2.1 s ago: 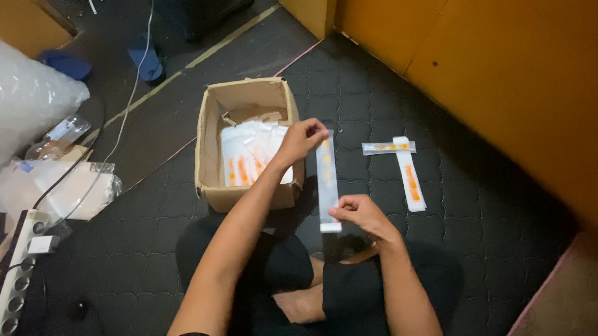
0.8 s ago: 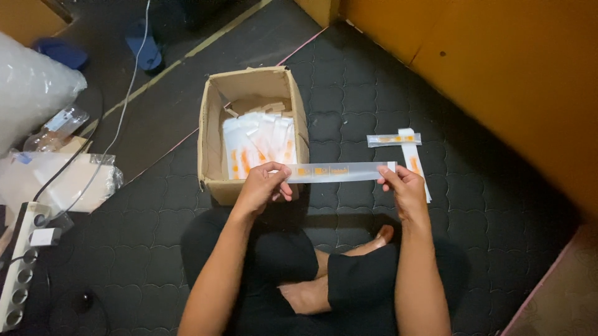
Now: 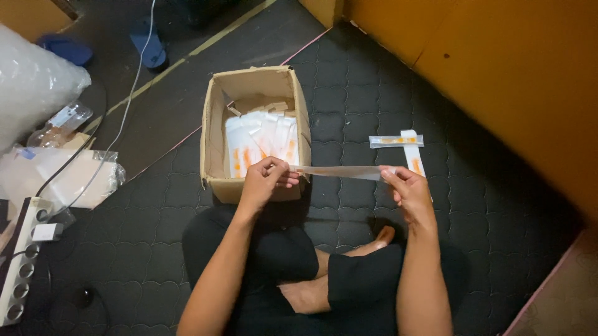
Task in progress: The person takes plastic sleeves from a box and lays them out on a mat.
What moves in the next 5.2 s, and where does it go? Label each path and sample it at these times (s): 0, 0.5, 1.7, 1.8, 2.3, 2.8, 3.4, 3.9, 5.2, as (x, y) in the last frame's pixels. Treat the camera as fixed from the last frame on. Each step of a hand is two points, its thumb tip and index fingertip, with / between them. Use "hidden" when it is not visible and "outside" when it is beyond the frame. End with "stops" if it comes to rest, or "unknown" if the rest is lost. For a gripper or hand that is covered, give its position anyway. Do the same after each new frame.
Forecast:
clear plastic sleeve with orange print: (340, 172) (340, 171) (338, 170) (338, 170) (337, 170) (346, 181) (339, 200) (341, 204) (337, 194)
left hand: (285, 163)/(286, 166) (294, 170)/(291, 167) (291, 169)/(287, 163) (291, 169)/(288, 163) (290, 170)/(272, 140) (309, 212)/(308, 175) (342, 253)/(341, 242) (344, 256)/(339, 247) (333, 201)/(335, 179)
right hand: (382, 172)/(381, 168) (387, 172)/(388, 166) (380, 173)/(383, 166) (379, 173)/(382, 166) (379, 173)/(381, 166) (385, 156)/(394, 143) (339, 158)/(337, 152) (342, 161)/(342, 156) (383, 145)/(381, 133)

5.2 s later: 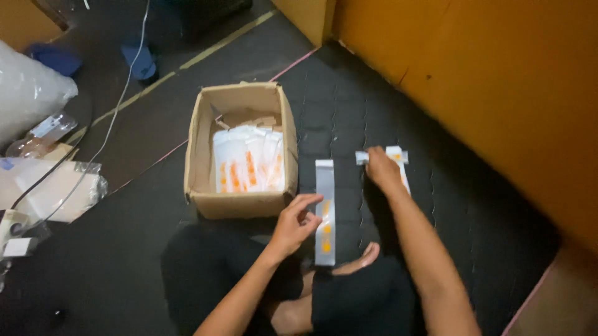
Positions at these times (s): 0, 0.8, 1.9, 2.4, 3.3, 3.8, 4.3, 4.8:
clear plastic sleeve with orange print: (325, 213) (347, 199) hidden hidden (401, 184) stops
clear plastic sleeve with orange print: hidden hidden hidden hidden hidden hidden (269, 169) (259, 147)
narrow clear sleeve bundle with orange print: (382, 158) (387, 146) (381, 160) stops
left hand: (321, 220)/(323, 198) (344, 207)/(343, 185) (396, 197)/(385, 176) (390, 207)/(392, 194) (254, 126)/(255, 129) (263, 181)/(260, 184) (264, 182)/(264, 184) (255, 127)/(261, 138)
right hand: (370, 164)/(369, 153) (383, 150)/(382, 145) (379, 164)/(372, 160) (377, 168)/(371, 158) (271, 170)/(264, 161) (266, 167)/(275, 149) (273, 176)/(276, 173) (258, 135)/(258, 133)

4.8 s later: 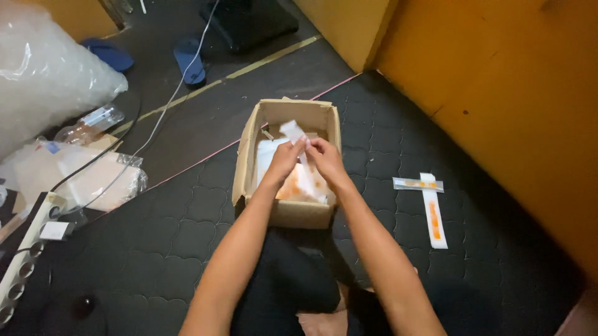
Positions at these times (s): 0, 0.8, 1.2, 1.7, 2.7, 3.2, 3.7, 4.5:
clear plastic sleeve with orange print: (305, 159) (366, 234) (369, 242) (367, 239) (368, 239) (380, 238) (378, 233) (370, 233)
left hand: (306, 139)/(308, 150) (374, 206)/(366, 212) (380, 191)/(380, 193) (379, 190)/(380, 192) (378, 190)/(378, 195) (404, 208)/(405, 205) (378, 293)/(382, 281) (367, 291)/(349, 246)
right hand: (306, 147)/(305, 145) (359, 234)/(361, 239) (365, 266)/(361, 268) (361, 262)/(356, 263) (364, 265)/(359, 265) (369, 254)/(367, 257) (385, 207)/(375, 196) (374, 200)/(369, 191)

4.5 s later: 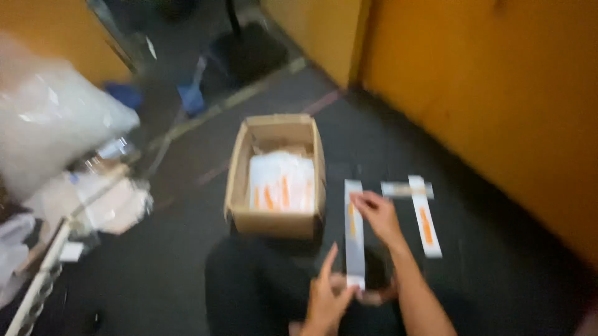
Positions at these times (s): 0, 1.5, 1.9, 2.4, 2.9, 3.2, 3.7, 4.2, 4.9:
clear plastic sleeve with orange print: (354, 234) (352, 215) (348, 216) (349, 217) (360, 220) (353, 216) (353, 217) (344, 213) (352, 227)
left hand: (353, 291)/(333, 248) (308, 207)/(306, 205) (303, 207)/(302, 205) (305, 210)/(304, 208) (311, 213)/(310, 211) (306, 210)/(304, 208) (307, 211)/(306, 210) (321, 176)/(320, 172) (357, 183)/(357, 173)
right hand: (357, 203)/(352, 196) (386, 218)/(390, 218) (384, 222)/(386, 219) (388, 220)/(389, 219) (339, 219)/(340, 222) (388, 221)/(387, 225) (394, 224)/(393, 222) (360, 257)/(366, 237) (344, 273)/(341, 262)

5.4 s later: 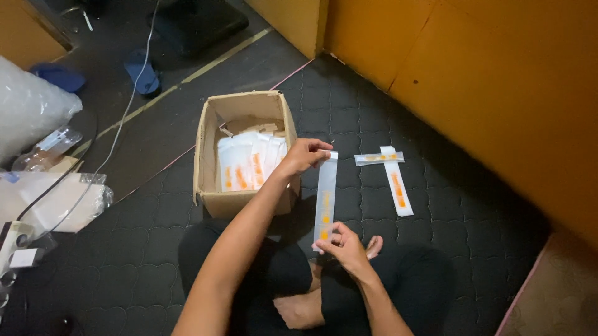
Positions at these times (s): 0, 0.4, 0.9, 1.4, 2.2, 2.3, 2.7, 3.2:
left hand: (327, 155)/(332, 150) (332, 159)/(334, 159) (331, 145)/(333, 157) (330, 157)/(332, 153) (333, 158)/(336, 155) (330, 153)/(333, 151) (288, 176)/(290, 167) (291, 197)/(290, 184)
right hand: (319, 244)/(322, 233) (319, 243)/(318, 236) (322, 239)/(319, 241) (320, 242)/(316, 237) (321, 244)/(317, 238) (326, 241)/(322, 235) (372, 203)/(379, 193) (373, 191)/(383, 178)

